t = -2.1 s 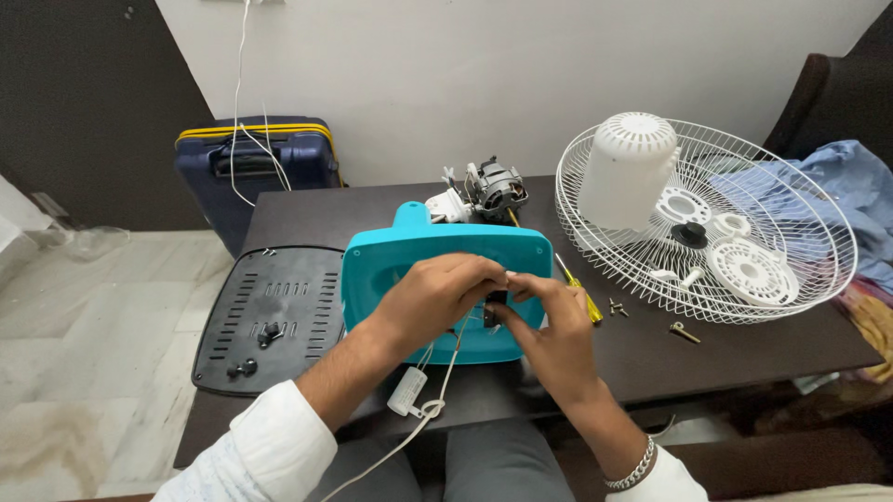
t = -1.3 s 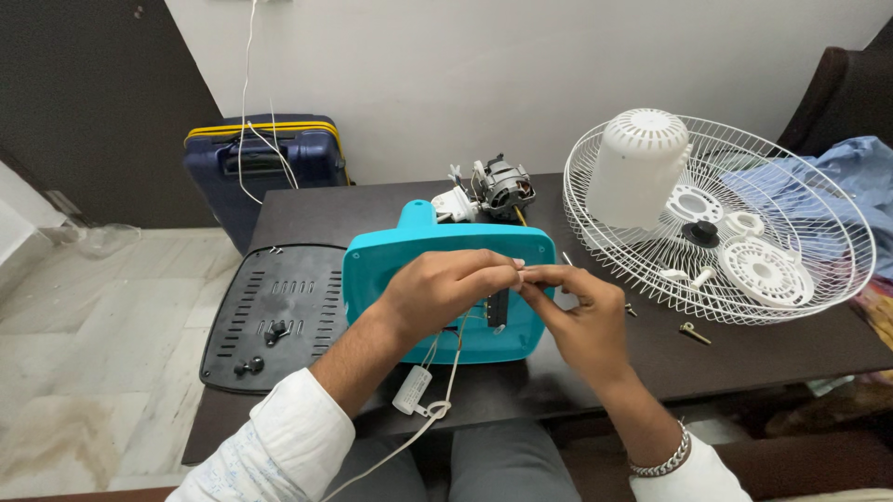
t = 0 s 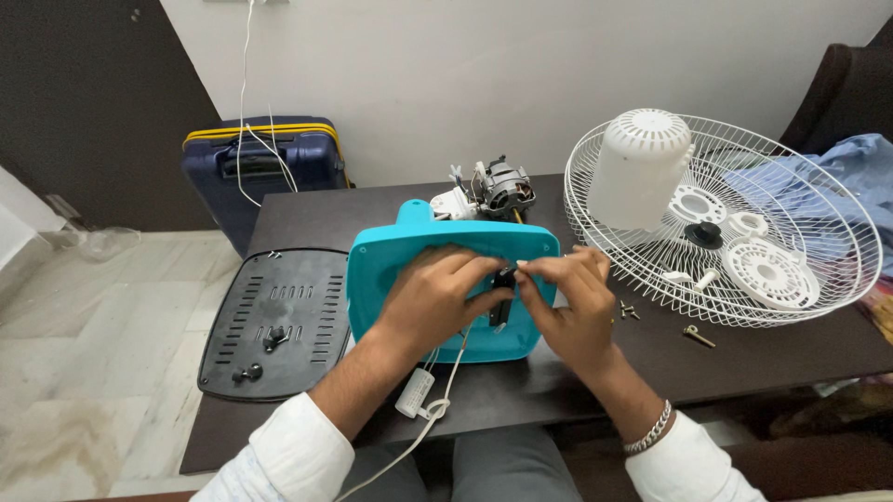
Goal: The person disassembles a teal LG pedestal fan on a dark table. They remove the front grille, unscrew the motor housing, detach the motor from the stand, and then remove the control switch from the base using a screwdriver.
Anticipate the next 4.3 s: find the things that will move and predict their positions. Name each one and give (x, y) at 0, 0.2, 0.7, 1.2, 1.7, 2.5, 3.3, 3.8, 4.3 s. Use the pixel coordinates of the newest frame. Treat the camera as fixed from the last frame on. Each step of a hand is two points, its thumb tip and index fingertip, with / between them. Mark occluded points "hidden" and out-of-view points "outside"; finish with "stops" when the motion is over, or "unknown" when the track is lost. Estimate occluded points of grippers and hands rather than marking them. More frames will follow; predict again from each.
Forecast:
small screw: (518, 266) (514, 249) (501, 258) (503, 260) (504, 257) (508, 262) (507, 261) hidden hidden
left hand: (510, 297)/(500, 264) (506, 294)/(500, 260) (501, 285)/(498, 248) (502, 282)/(499, 249) (502, 282)/(501, 251) (501, 276)/(508, 253) (501, 264)/(508, 250) stops
right hand: (519, 274)/(527, 268) (516, 256)/(524, 252) (508, 266)/(512, 262) (508, 273)/(518, 269) (504, 269)/(513, 265) (505, 272)/(515, 266) (506, 273)/(512, 264) (566, 248)/(573, 241) (574, 311)/(577, 295)

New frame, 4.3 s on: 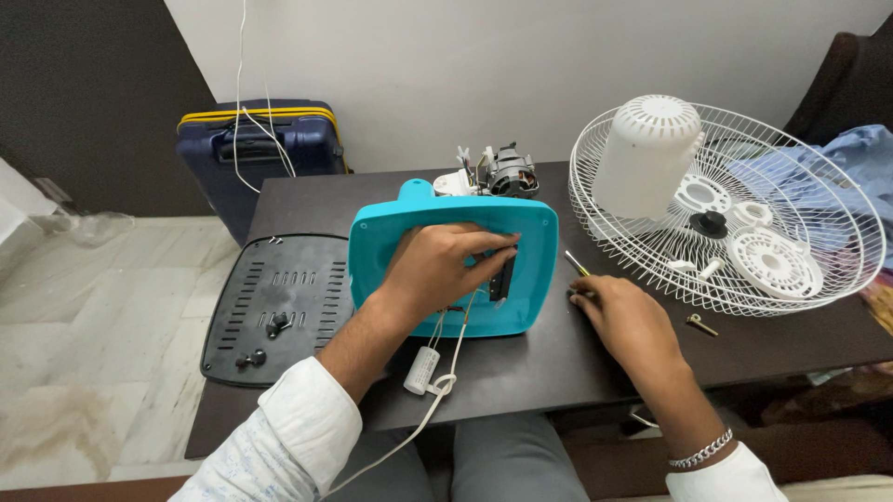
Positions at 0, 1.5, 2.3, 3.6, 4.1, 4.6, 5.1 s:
yellow screwdriver: (589, 282) (522, 289) (502, 320) (555, 301) (555, 294) (534, 278) (531, 288)
right hand: (577, 301)/(580, 285) (514, 298)/(524, 281) (489, 362)/(506, 342) (524, 310)/(557, 298) (522, 303)/(557, 285) (532, 306)/(542, 288) (519, 326)/(531, 314)

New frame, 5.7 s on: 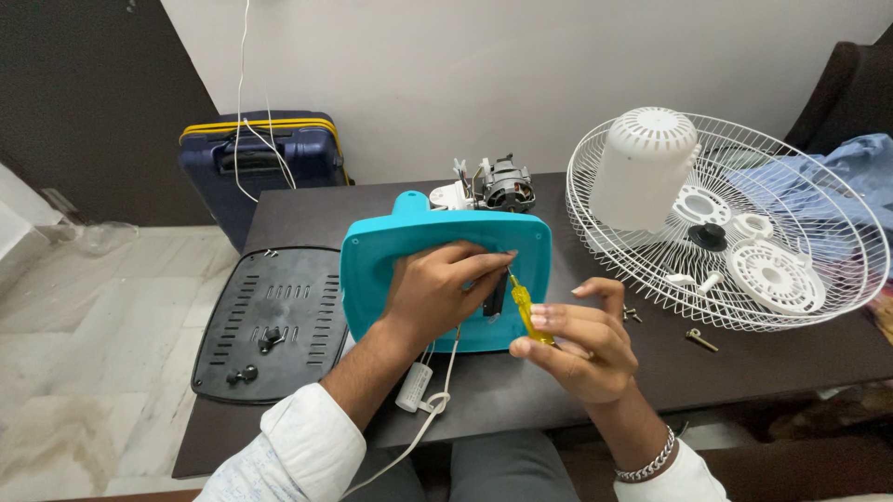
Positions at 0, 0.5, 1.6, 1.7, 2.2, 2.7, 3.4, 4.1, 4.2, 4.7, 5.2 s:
right hand: (517, 343)/(523, 348) (522, 354)/(528, 340) (519, 347)/(517, 348) (511, 351)/(514, 353) (530, 336)/(523, 335) (503, 349)/(510, 353) (501, 351)/(506, 358) (494, 350)/(513, 353) (500, 353)/(509, 353) (494, 356)/(492, 360) (503, 350)/(510, 354)

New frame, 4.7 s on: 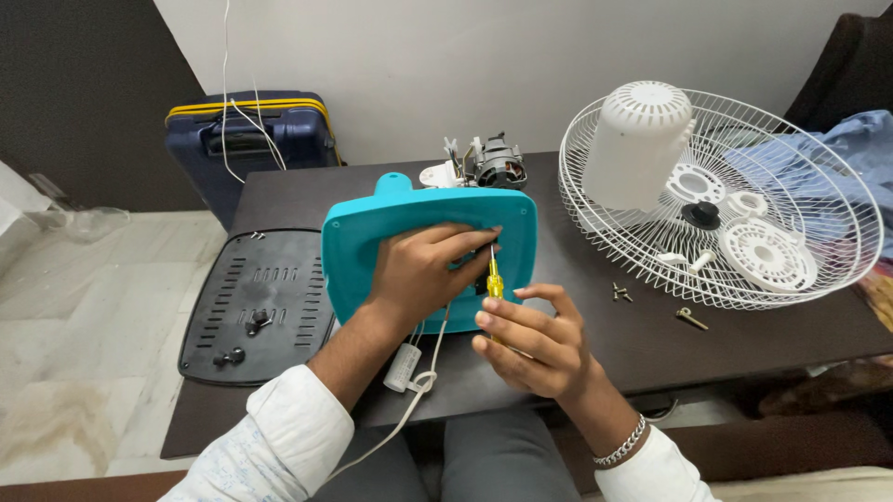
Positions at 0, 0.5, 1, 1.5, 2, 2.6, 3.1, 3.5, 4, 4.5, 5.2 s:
left hand: (495, 250)/(494, 233) (495, 248)/(495, 232) (490, 249)/(483, 228) (487, 250)/(483, 224) (491, 247)/(480, 235) (487, 245)/(483, 230) (494, 249)/(489, 231) (492, 248)/(478, 220) (491, 245)/(482, 230) (489, 247)/(485, 233) (491, 246)/(478, 232)
right hand: (479, 339)/(477, 343) (488, 332)/(494, 337) (508, 333)/(507, 340) (513, 322)/(511, 319) (504, 329)/(507, 328) (473, 341)/(473, 342) (483, 343)/(491, 334) (497, 335)/(506, 325) (500, 336)/(509, 327) (504, 328)/(511, 321) (503, 327)/(508, 320)

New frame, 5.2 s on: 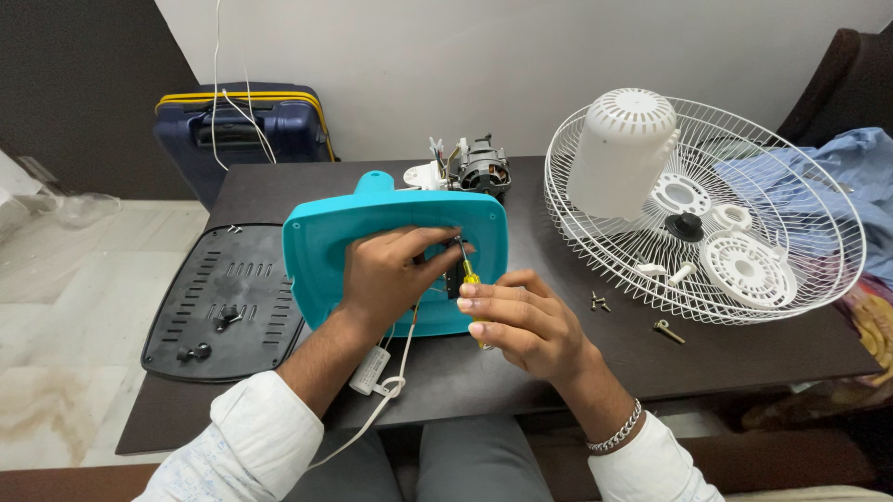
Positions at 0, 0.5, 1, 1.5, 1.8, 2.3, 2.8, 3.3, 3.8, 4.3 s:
right hand: (472, 332)/(475, 326) (470, 332)/(475, 325) (488, 326)/(502, 326) (490, 311)/(498, 310) (488, 309)/(494, 306) (486, 304)/(494, 299) (480, 322)/(473, 323) (465, 318)/(461, 329) (460, 333)/(451, 336) (459, 311)/(461, 322)

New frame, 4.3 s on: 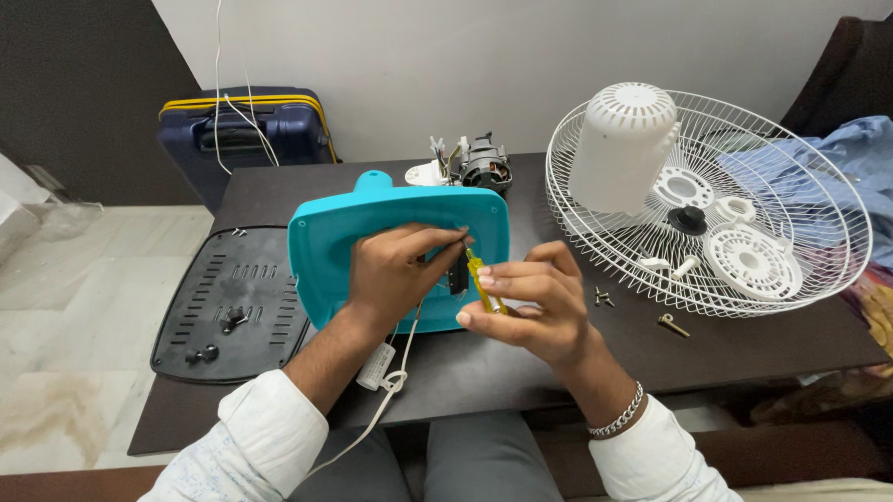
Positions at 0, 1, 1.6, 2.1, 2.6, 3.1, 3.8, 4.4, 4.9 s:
yellow screwdriver: (481, 282) (481, 284) (478, 284) (485, 277) (487, 277) (490, 273) (477, 265) (482, 268) (492, 265)
left hand: (465, 244)/(461, 232) (466, 242)/(461, 231) (460, 241)/(451, 203) (463, 242)/(456, 227) stops
right hand: (461, 308)/(462, 319) (467, 316)/(467, 315) (469, 310)/(463, 322) (475, 317)/(479, 290) (476, 309)/(477, 305) (468, 307)/(492, 290) (472, 306)/(464, 302) (465, 306)/(484, 293) (484, 291)/(487, 274)

